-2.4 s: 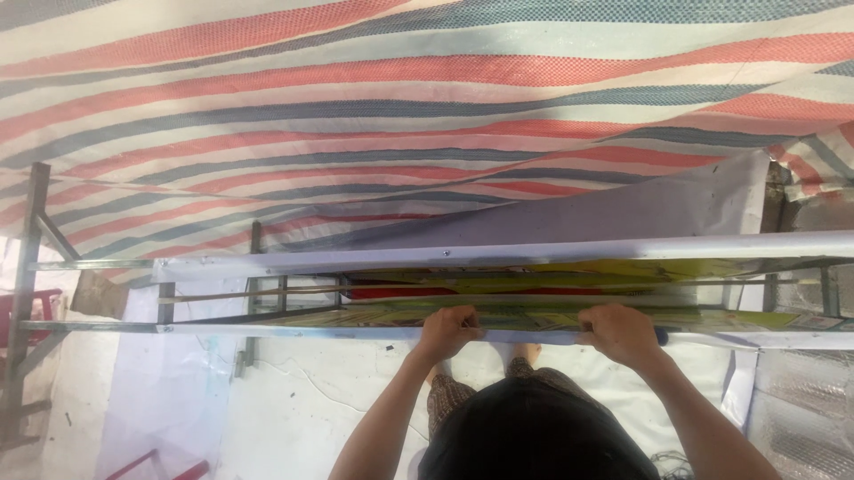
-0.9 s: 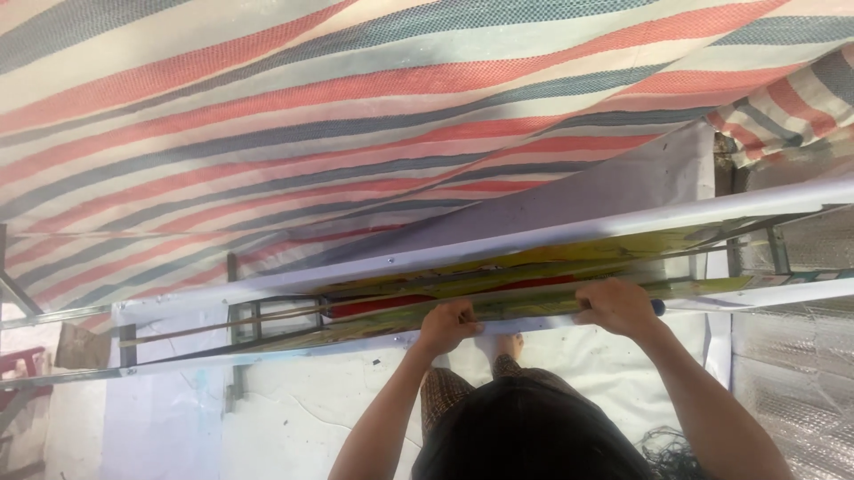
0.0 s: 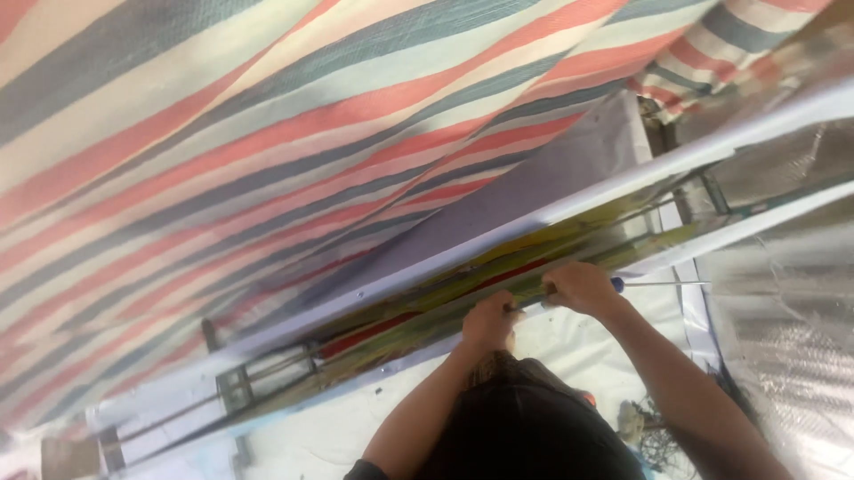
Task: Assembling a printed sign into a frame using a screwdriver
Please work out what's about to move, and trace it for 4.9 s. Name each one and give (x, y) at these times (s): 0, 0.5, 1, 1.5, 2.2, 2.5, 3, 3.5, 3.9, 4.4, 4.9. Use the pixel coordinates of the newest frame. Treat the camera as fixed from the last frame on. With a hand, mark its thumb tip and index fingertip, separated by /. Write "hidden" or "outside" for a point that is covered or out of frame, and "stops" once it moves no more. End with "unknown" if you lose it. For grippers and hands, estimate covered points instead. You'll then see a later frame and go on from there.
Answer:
blue and orange screwdriver: (621, 284) (703, 288) (677, 256) (678, 246) (658, 265) (648, 262) (646, 257) (649, 256) (651, 254) (576, 285) (565, 293)
left hand: (521, 314)/(516, 308) (531, 311)/(526, 305) (576, 294)/(562, 293) (573, 289)/(562, 292) (574, 295)/(566, 294) (558, 279)/(551, 279) (566, 301)/(564, 288) (507, 314)/(500, 311) (481, 315)/(482, 321) (483, 315)/(481, 316) (411, 348)/(401, 336)
right hand: (545, 298)/(550, 290) (608, 285)/(608, 271) (610, 277)/(603, 276) (608, 275)/(607, 273) (588, 296)/(592, 288) (593, 297)/(592, 291) (590, 291)/(593, 289) (595, 292)/(595, 287) (590, 298)/(596, 284) (527, 328)/(513, 316) (519, 310)/(501, 312)

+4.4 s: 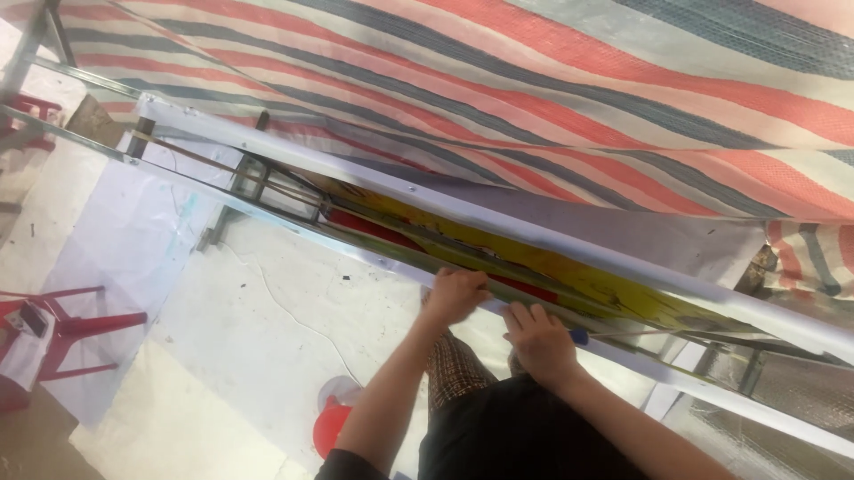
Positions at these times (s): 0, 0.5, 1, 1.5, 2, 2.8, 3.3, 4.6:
blue and orange screwdriver: (582, 337) (567, 335) (493, 322) (471, 311) (472, 315) (502, 332) (516, 340) (422, 266)
left hand: (486, 294)/(483, 293) (411, 267)/(411, 252) (406, 275)/(400, 272) (414, 282)/(412, 277) (404, 287)/(410, 276) (418, 296)/(426, 279) (437, 297)/(441, 287) (327, 240)/(321, 236)
right hand: (510, 334)/(509, 315) (517, 316)/(502, 304) (440, 300)/(433, 291) (415, 283)/(421, 281) (422, 287)/(424, 289) (449, 294)/(451, 291) (460, 303)/(466, 294) (363, 258)/(368, 248)

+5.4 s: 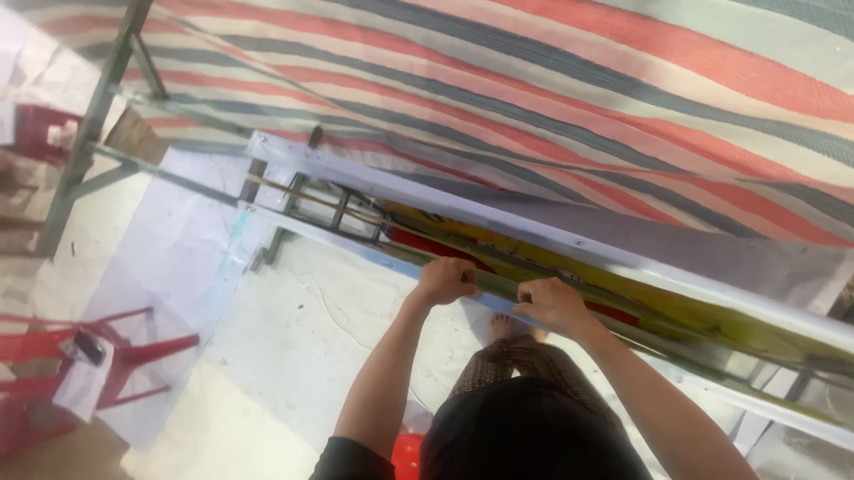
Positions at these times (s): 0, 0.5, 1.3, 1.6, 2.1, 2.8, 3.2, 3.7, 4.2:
blue and orange screwdriver: (574, 313) (564, 305) (548, 305) (502, 303) (497, 302) (471, 286) (472, 283) (505, 330) (492, 321)
left hand: (476, 291)/(473, 287) (479, 289)/(476, 284) (403, 267)/(396, 263) (403, 263)/(398, 261) (366, 254)/(360, 248) (366, 249)/(360, 246) (399, 270)/(396, 258) (400, 264)/(390, 258) (433, 271)/(423, 271)
right hand: (510, 307)/(525, 309) (490, 303)/(500, 299) (474, 296)/(482, 294) (437, 289)/(445, 281) (432, 288)/(440, 272) (409, 269)/(412, 265) (413, 264)/(415, 257) (447, 297)/(451, 291) (442, 290)/(445, 291)

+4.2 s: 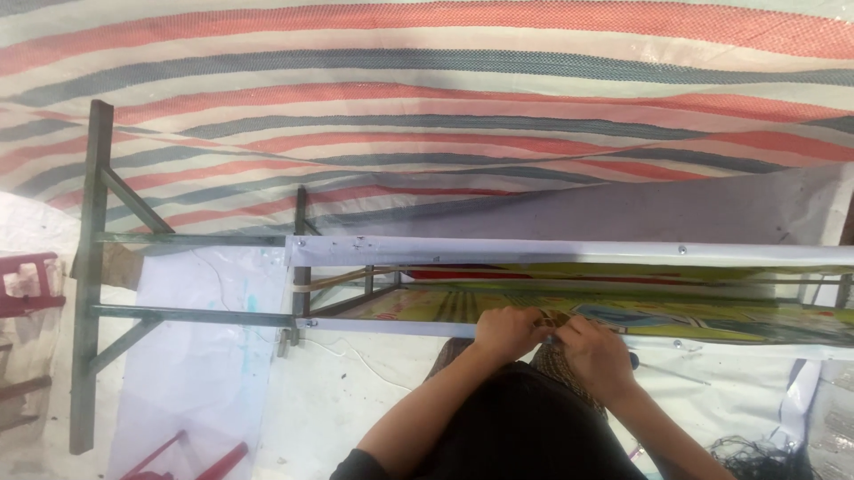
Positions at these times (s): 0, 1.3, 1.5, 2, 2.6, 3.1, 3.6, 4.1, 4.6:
blue and orange screwdriver: (635, 361) (630, 381) (624, 376) (588, 368) hidden hidden (583, 355) (553, 360) (573, 339)
left hand: (554, 329)/(533, 328) (556, 325)/(537, 334) (555, 323)/(536, 335) (549, 323)/(543, 325) (558, 337)/(550, 341) (541, 340)/(533, 342) (500, 336)/(496, 329) (501, 350)/(506, 336) (496, 336)/(493, 339)
right hand: (561, 341)/(563, 341) (571, 343)/(562, 340) (568, 344)/(563, 339) (573, 353)/(574, 336) (565, 341)/(571, 335) (568, 345)/(568, 335) (562, 348)/(560, 339) (518, 351)/(517, 339) (548, 331)/(547, 326)

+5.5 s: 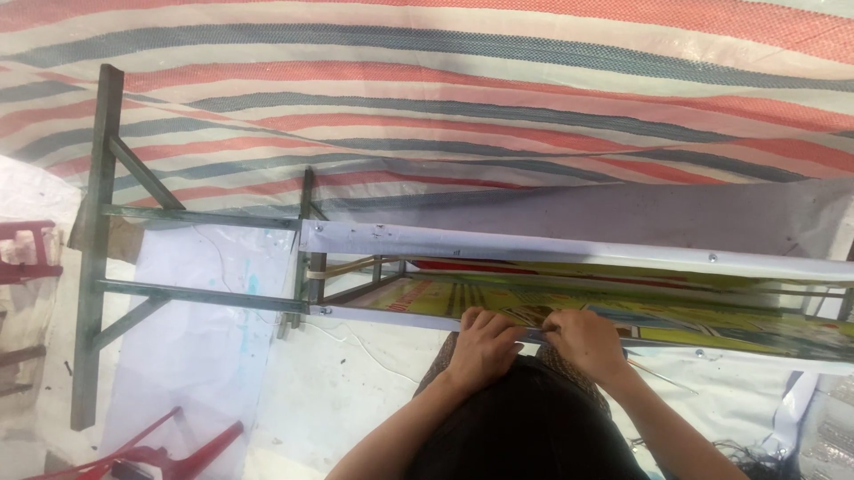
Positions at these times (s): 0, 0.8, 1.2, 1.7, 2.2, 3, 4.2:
blue and orange screwdriver: (624, 356) (628, 348) (637, 352) (680, 386) (754, 366) (853, 339) outside
left hand: (525, 340)/(519, 338) (535, 335)/(528, 334) (535, 339)/(543, 332) (527, 376)/(532, 372) (588, 385)/(591, 387) (605, 387)/(607, 391) (601, 424)/(603, 412)
right hand: (544, 330)/(545, 326) (548, 329)/(544, 319) (556, 340)/(550, 329) (575, 382)/(579, 366) unknown

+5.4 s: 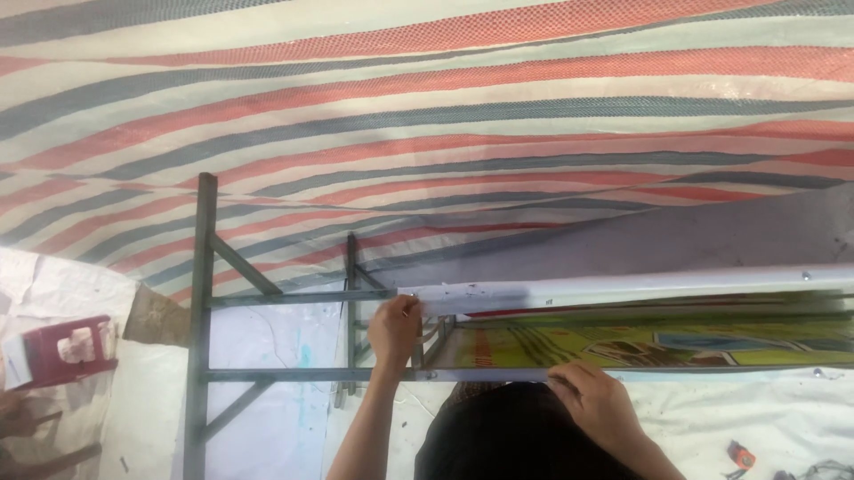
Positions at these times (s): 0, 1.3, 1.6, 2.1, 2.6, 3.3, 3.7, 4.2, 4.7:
left hand: (416, 306)/(419, 308) (415, 303)/(416, 293) (421, 292)/(418, 274) (561, 378)/(562, 365) outside (604, 380)/(602, 363) (598, 378)/(598, 373) (640, 377)/(630, 368) (647, 372)/(629, 366)
right hand: (552, 384)/(551, 376) (559, 410)/(561, 405) (569, 426)/(568, 423) (604, 444)/(601, 440) (696, 426)/(691, 409) (678, 387)/(680, 370) (681, 382)/(686, 376) (683, 372)/(686, 364) (680, 370)/(687, 370)

